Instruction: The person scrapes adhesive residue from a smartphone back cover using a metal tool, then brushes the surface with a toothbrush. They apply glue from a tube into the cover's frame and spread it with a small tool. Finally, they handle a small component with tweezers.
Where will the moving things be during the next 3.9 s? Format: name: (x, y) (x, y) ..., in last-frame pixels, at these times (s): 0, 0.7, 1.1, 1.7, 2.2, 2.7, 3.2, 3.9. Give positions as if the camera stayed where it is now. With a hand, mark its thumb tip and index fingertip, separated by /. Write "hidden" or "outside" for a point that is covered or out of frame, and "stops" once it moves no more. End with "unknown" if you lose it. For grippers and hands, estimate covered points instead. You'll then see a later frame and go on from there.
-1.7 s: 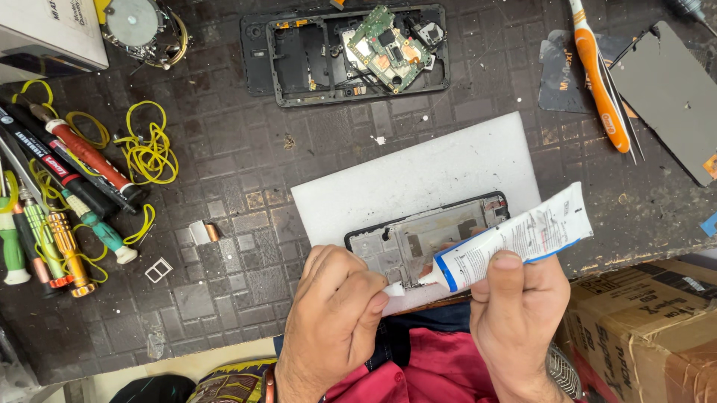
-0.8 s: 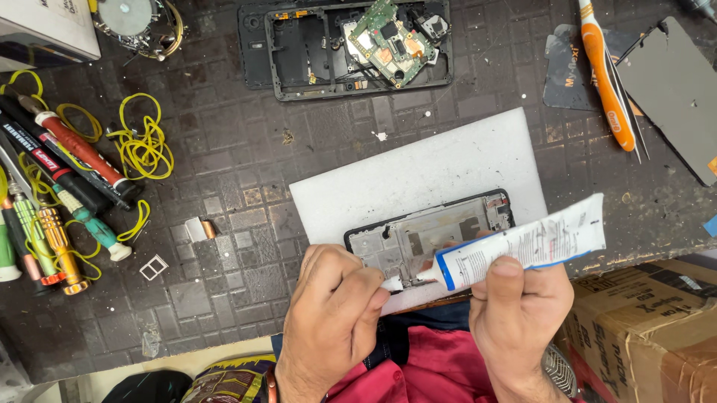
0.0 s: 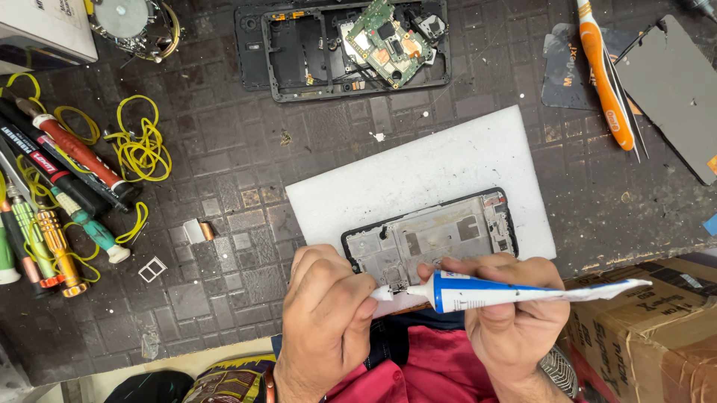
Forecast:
blue and white T-7000 glue tube: (524, 293) (525, 279) (430, 372) (379, 360) (389, 343) (396, 327) (392, 321) (398, 317)
small white glue cap: (382, 293) (387, 294) (347, 333) (310, 290) (400, 300) (421, 287) (446, 312) (428, 294)
left hand: (382, 295)/(371, 281) (386, 299)/(377, 289) (328, 322)/(353, 314) (340, 326)/(373, 293) (416, 322)/(426, 286) (439, 325)/(426, 258) (432, 337)/(404, 278) (436, 335)/(402, 267)
right hand: (491, 303)/(490, 272) (490, 290)/(475, 268) (457, 380)/(472, 361) (374, 355)/(376, 371) (405, 300)/(388, 247) (421, 301)/(439, 271) (464, 318)/(454, 290) (436, 293)/(434, 274)

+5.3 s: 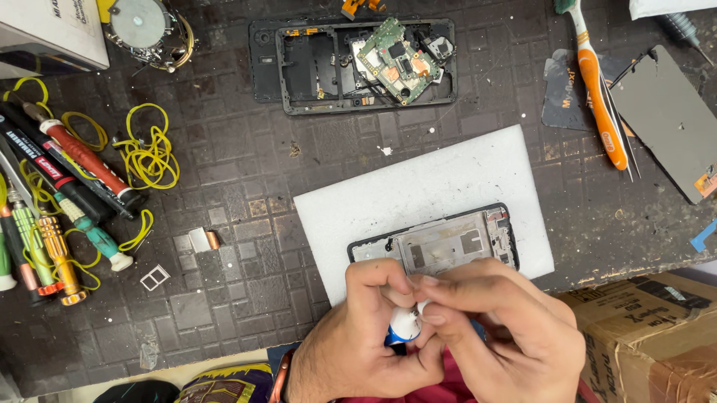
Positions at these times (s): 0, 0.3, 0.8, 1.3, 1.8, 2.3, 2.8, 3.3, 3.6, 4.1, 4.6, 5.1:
blue and white T-7000 glue tube: (401, 329) (396, 329) (366, 337) (397, 348) (573, 170) (563, 146) stops
small white glue cap: (425, 308) (402, 308) (365, 307) (368, 302) (556, 76) (562, 54) stops
orange and white toothbrush: (592, 73) (592, 73) (592, 73) (592, 73) (592, 73) (592, 73) (606, 59) (594, 117) stops
metal tweezers: (618, 127) (618, 127) (618, 127) (618, 127) (618, 127) (618, 127) (625, 115) (609, 138) (611, 140) (618, 145) (676, 254) (482, 262)
left hand: (439, 334)/(403, 285) (441, 342)/(400, 287) (409, 344)/(358, 280) outside/(307, 279) (257, 351)/(284, 292) (252, 342)/(284, 299) (254, 329)/(285, 284) (254, 333)/(285, 288) (259, 332)/(289, 290) (263, 335)/(289, 290) (259, 335)/(290, 295) (260, 329)/(289, 294)
right hand: (430, 305)/(435, 289) (410, 315)/(426, 301) (406, 348)/(450, 292) (423, 351)/(432, 332) (613, 188)/(627, 184) (691, 165)/(708, 147) (638, 159)/(658, 136) (601, 201)/(639, 169) (614, 209)/(637, 182) (628, 203)/(650, 176) (620, 251)/(632, 239) (430, 246)/(431, 235)

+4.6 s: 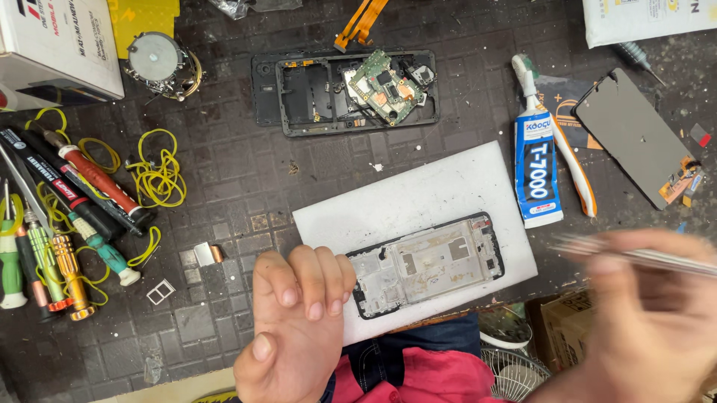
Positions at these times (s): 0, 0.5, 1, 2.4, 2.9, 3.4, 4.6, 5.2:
metal tweezers: (639, 256) (465, 271) (456, 270) (457, 267) (457, 266) (457, 266) (461, 268) (465, 275)
right hand: (590, 256)/(600, 244) (419, 258)/(420, 248) (413, 258)/(414, 249) (410, 259)/(411, 251) (413, 257)/(413, 249) (414, 256)/(415, 250) (415, 257)/(415, 251) (417, 269)/(422, 259)

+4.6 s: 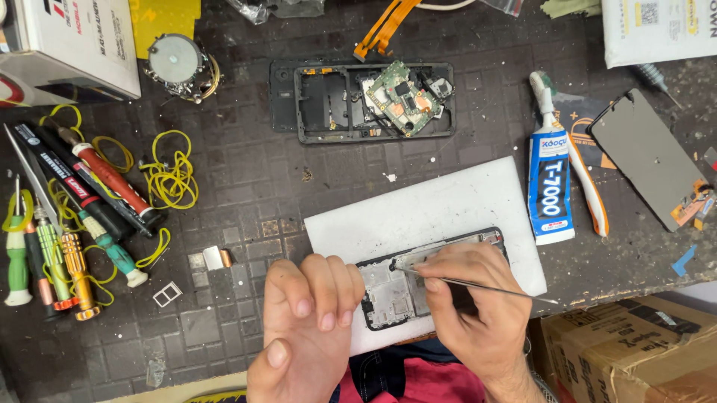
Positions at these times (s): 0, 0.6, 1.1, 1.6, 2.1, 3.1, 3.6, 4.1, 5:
metal tweezers: (478, 285) (479, 291) (493, 287) (495, 288) (491, 286) (509, 289) (557, 309) (545, 351) (538, 346)
tiny dark phone component: hidden hidden hidden hidden hidden (341, 118) (404, 266) (435, 294) (433, 294)
left hand: (277, 347)/(299, 312) (281, 351)/(300, 315) (341, 250)/(330, 243) (363, 94)/(357, 79) (363, 88)/(353, 89) (331, 125)/(340, 112) (395, 281)/(398, 262) (428, 300)/(429, 266) (426, 298)/(423, 276)
right hand: (428, 270)/(429, 265) (430, 283)/(436, 273) (443, 279)/(448, 269) (444, 278)/(449, 267) (442, 275)/(448, 265) (450, 274)/(454, 266) (506, 296)/(513, 278) (494, 329)/(504, 317) (482, 323)/(497, 312)

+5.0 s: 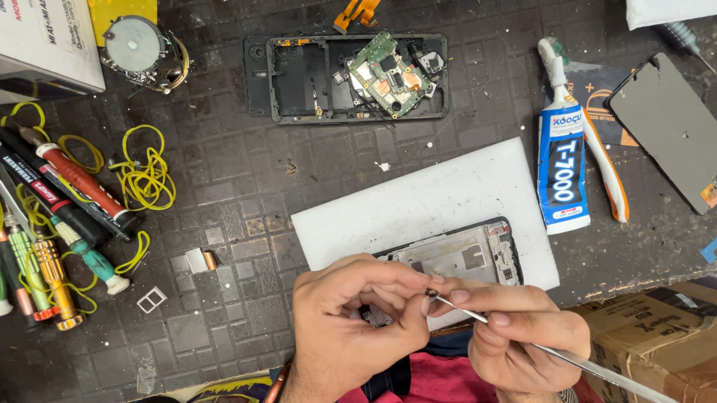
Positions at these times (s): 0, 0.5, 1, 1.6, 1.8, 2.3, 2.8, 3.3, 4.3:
metal tweezers: (549, 350) (552, 340) (558, 336) (580, 308) (614, 318) (513, 311) (525, 330) (529, 317) (517, 302)
left hand: (424, 297)/(420, 274) (422, 302)/(417, 290) (424, 301)/(414, 290) (422, 302)/(406, 289) (426, 302)/(398, 277) (426, 297)/(386, 292) (436, 299)/(415, 300) (432, 299)/(408, 297) (426, 298)/(420, 299)
right hand: (486, 325)/(502, 312) (485, 315)/(492, 305) (490, 312)/(503, 300) (521, 306)/(525, 295) (539, 299)/(542, 289) (439, 285)/(448, 270) (444, 284)/(452, 268) (447, 286)/(453, 267) (450, 289)/(449, 275)

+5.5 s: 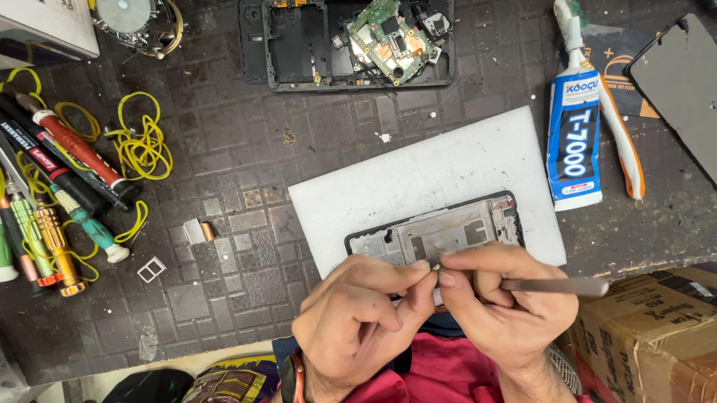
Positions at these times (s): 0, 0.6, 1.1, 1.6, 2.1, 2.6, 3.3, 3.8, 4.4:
metal tweezers: (540, 285) (534, 304) (520, 302) (508, 295) (534, 302) (538, 319) (531, 312) (530, 304) (531, 305)
tiny dark phone component: (436, 265) (441, 274) (443, 283) (437, 274) (445, 270) (441, 271) (439, 266) (431, 257) (442, 263)
left hand: (438, 280)/(389, 304) (444, 289)/(397, 320) (446, 293)/(384, 319) (429, 285)/(366, 281) (434, 274)/(394, 271) (435, 281)/(367, 289) (434, 277)/(362, 293) (428, 277)/(349, 290) (437, 283)/(370, 309)

